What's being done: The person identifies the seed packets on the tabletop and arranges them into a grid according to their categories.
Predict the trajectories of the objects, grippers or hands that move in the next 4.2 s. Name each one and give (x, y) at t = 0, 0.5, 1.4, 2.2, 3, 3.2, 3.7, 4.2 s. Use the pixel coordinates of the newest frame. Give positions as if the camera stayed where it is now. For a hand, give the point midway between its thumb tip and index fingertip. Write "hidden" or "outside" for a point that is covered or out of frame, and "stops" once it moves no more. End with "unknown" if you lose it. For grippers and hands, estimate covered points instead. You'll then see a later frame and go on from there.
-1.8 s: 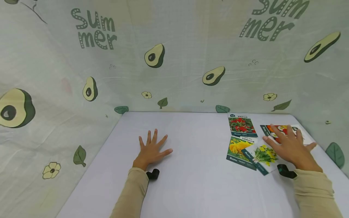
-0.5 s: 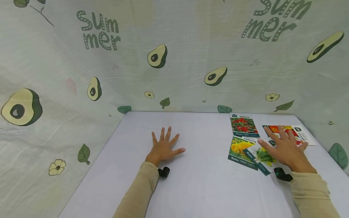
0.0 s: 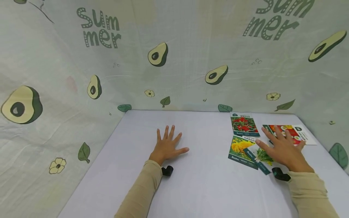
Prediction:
left hand: (186, 142) (192, 145) (207, 149) (225, 156) (237, 160) (239, 160) (244, 165) (245, 164)
right hand: (265, 135) (265, 136) (266, 138) (268, 134) (266, 140) (266, 141) (267, 143) (267, 144)

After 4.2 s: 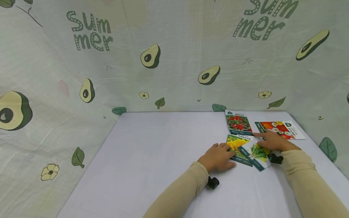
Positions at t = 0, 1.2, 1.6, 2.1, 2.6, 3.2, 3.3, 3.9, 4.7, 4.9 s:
yellow sunflower seed packet: (238, 149) (234, 149) (234, 149) (233, 148) (230, 149) (228, 149) (227, 149) (225, 150) (218, 151) (217, 152)
left hand: (240, 162) (236, 158) (241, 156) (243, 157) (239, 159) (238, 158) (238, 157) (235, 159) (228, 160) (227, 160)

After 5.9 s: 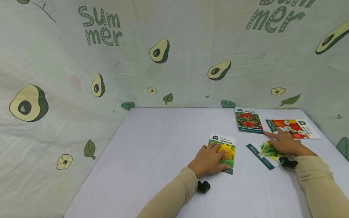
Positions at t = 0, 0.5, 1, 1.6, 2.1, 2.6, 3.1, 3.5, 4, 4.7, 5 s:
yellow sunflower seed packet: (220, 153) (215, 154) (213, 155) (209, 156) (206, 155) (202, 156) (198, 157) (195, 158) (192, 159) (189, 161) (187, 162)
right hand: (272, 138) (272, 137) (272, 135) (275, 136) (274, 138) (274, 140) (274, 140) (273, 141) (269, 143) (268, 145) (267, 146)

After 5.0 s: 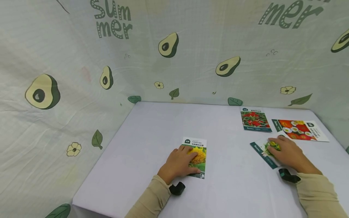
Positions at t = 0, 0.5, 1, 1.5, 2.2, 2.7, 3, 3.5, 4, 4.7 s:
left hand: (201, 164) (198, 164) (197, 164) (195, 164) (193, 156) (193, 157) (194, 157) (193, 157) (192, 157) (192, 160)

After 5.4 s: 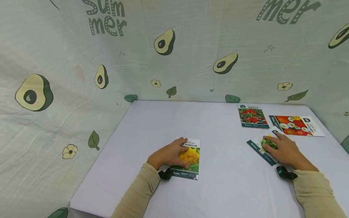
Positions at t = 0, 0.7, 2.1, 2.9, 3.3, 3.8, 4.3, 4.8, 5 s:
white seed packet with flowering leafy greens: (268, 146) (266, 147) (258, 149) (256, 150) (255, 150) (253, 151) stops
right hand: (268, 143) (267, 143) (257, 146) unknown

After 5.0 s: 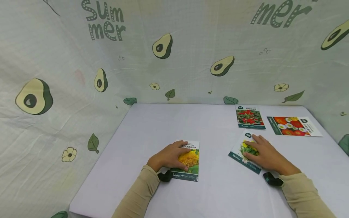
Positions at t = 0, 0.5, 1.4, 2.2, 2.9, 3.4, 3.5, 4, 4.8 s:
white seed packet with flowering leafy greens: (249, 152) (249, 152) (247, 152) (243, 155) (239, 157) (234, 156) (234, 156) (231, 156) (228, 158)

